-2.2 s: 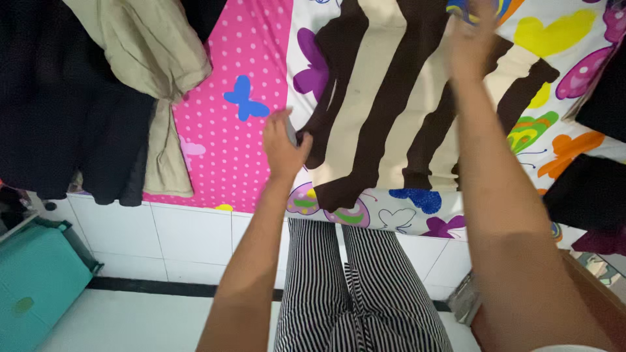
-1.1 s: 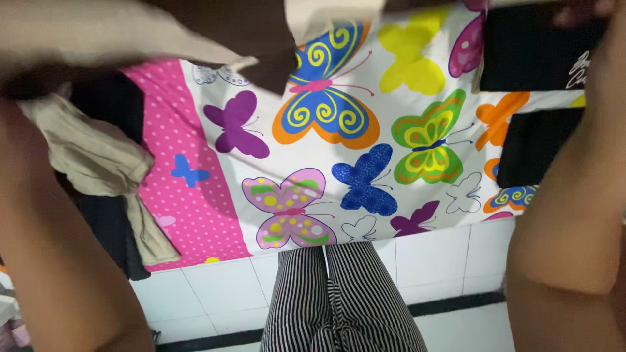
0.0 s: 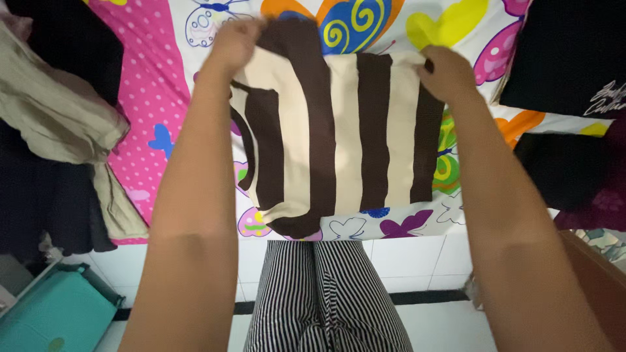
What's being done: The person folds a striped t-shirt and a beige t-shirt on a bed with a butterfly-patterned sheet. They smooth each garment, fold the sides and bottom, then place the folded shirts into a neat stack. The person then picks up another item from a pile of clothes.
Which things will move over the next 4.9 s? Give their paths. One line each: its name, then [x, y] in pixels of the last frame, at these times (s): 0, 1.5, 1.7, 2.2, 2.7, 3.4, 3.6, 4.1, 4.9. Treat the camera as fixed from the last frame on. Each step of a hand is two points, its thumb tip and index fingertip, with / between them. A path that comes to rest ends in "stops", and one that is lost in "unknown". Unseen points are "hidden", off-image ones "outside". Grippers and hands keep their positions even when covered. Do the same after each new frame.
brown and cream striped t-shirt: [333, 132] [335, 122] [331, 120] [335, 110] [336, 149] [342, 152] [341, 173] [333, 171] [314, 172]
left hand: [263, 17]/[264, 25] [270, 220]/[279, 206] [264, 206]/[263, 198] [244, 163]/[239, 166] [253, 207]/[240, 205] [266, 92]/[263, 76] [251, 181]/[263, 172] [303, 171]/[285, 138] [246, 167]/[252, 153]
right hand: [416, 71]/[426, 58] [422, 197]/[424, 182] [432, 188]/[433, 178] [429, 149]/[438, 153] [422, 203]/[431, 198] [437, 123]/[444, 116] [427, 168]/[431, 161] [352, 163]/[364, 138] [359, 184]/[366, 185]

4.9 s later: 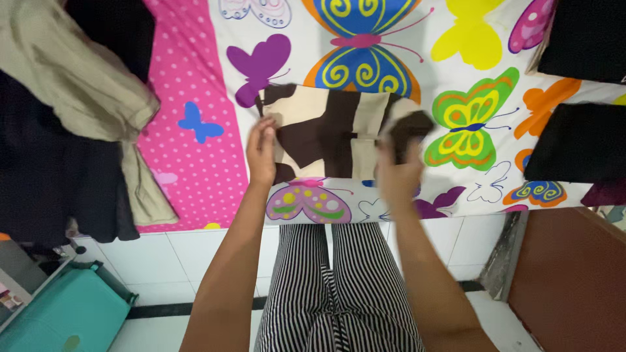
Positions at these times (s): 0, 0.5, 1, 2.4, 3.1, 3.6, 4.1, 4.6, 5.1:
brown and cream striped t-shirt: [337, 134] [312, 142] [310, 143] [386, 276] outside outside outside outside outside
left hand: [269, 129]/[273, 119] [269, 145]/[275, 137] [284, 142]/[268, 121] [352, 274]/[358, 259] outside outside outside outside outside
right hand: [384, 143]/[391, 146] [345, 146]/[365, 133] [330, 150]/[334, 139] [423, 280]/[420, 256] outside outside outside outside outside

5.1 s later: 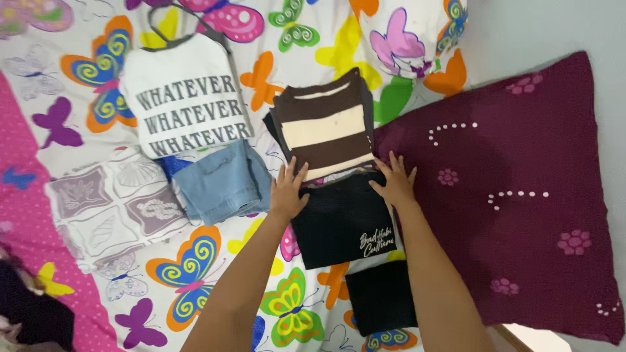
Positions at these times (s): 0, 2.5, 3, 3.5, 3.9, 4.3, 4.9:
right hand: [369, 182]/[375, 158] outside outside outside outside outside outside

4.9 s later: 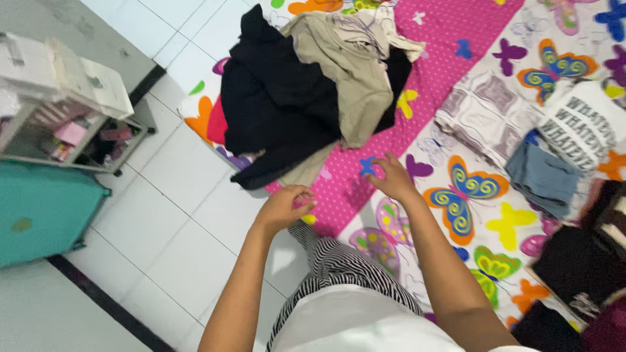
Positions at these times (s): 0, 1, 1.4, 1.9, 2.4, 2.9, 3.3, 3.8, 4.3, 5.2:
beige t-shirt: [350, 83] [350, 84] [341, 86] [337, 86] [441, 6] [384, 154] [362, 154] [347, 185] [370, 194] [356, 170]
purple wire hanger: [364, 37] [364, 37] [364, 37] [364, 37] [364, 37] [364, 37] [355, 125] [387, 186] [448, 227] [581, 224]
left hand: [312, 207]/[310, 197] [265, 154]/[263, 151] [284, 143]/[284, 139] [285, 132]/[287, 126] [288, 98]/[294, 87] [338, 145]/[353, 112] [326, 91]/[321, 61] [339, 129]/[335, 124] [334, 134]/[344, 129] [294, 108]/[296, 108]
right hand: [369, 179]/[374, 162] [369, 92]/[369, 99] [365, 89]/[360, 90] [423, 74]/[418, 69] [541, 161]/[569, 96] [360, 186]/[365, 184] [394, 211]/[398, 215] [398, 187]/[401, 185] [453, 207]/[441, 222] [540, 226]/[502, 242]

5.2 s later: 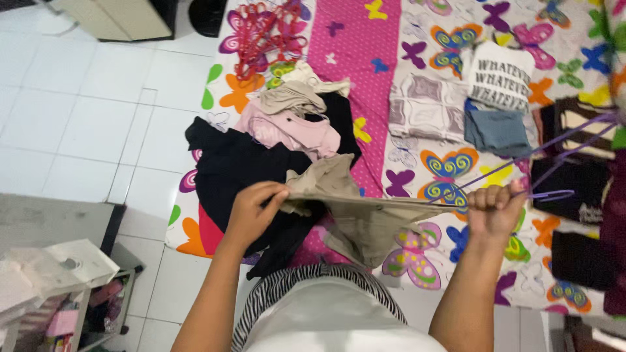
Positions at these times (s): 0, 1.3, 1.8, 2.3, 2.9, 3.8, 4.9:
beige t-shirt: [357, 210] [210, 199] [212, 176] [229, 189] [208, 227] [422, 298] [427, 312]
purple wire hanger: [538, 161] [242, 103] [244, 35] hidden hidden hidden hidden
left hand: [286, 194]/[286, 191] [181, 190]/[176, 197] [177, 172]/[174, 173] [168, 179]/[169, 177] [144, 235]/[142, 193] [295, 305]/[299, 295] [422, 341]/[413, 313]
right hand: [516, 181]/[497, 206] [243, 148]/[241, 149] [251, 79]/[257, 83] [207, 198]/[212, 198] [277, 262]/[270, 251] [595, 304]/[556, 291] [448, 347]/[436, 339]

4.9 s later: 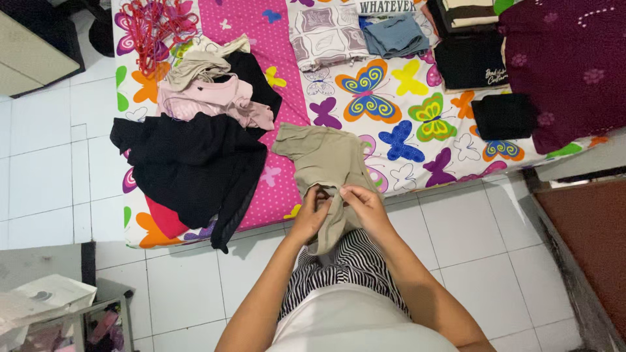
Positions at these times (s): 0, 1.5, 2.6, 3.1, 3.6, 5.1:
beige t-shirt: [328, 176] [412, 84] [473, 58] [420, 92] [412, 66] [369, 124]
left hand: [332, 200]/[324, 186] [504, 82]/[496, 74] [495, 82]/[492, 89] [346, 71]/[343, 82] [252, 75]/[246, 85] [372, 89]/[371, 92]
right hand: [346, 192]/[339, 192] [392, 85]/[385, 84] [398, 75]/[390, 72] [419, 96]/[408, 96] [546, 21]/[524, 25] [395, 137]/[385, 131]

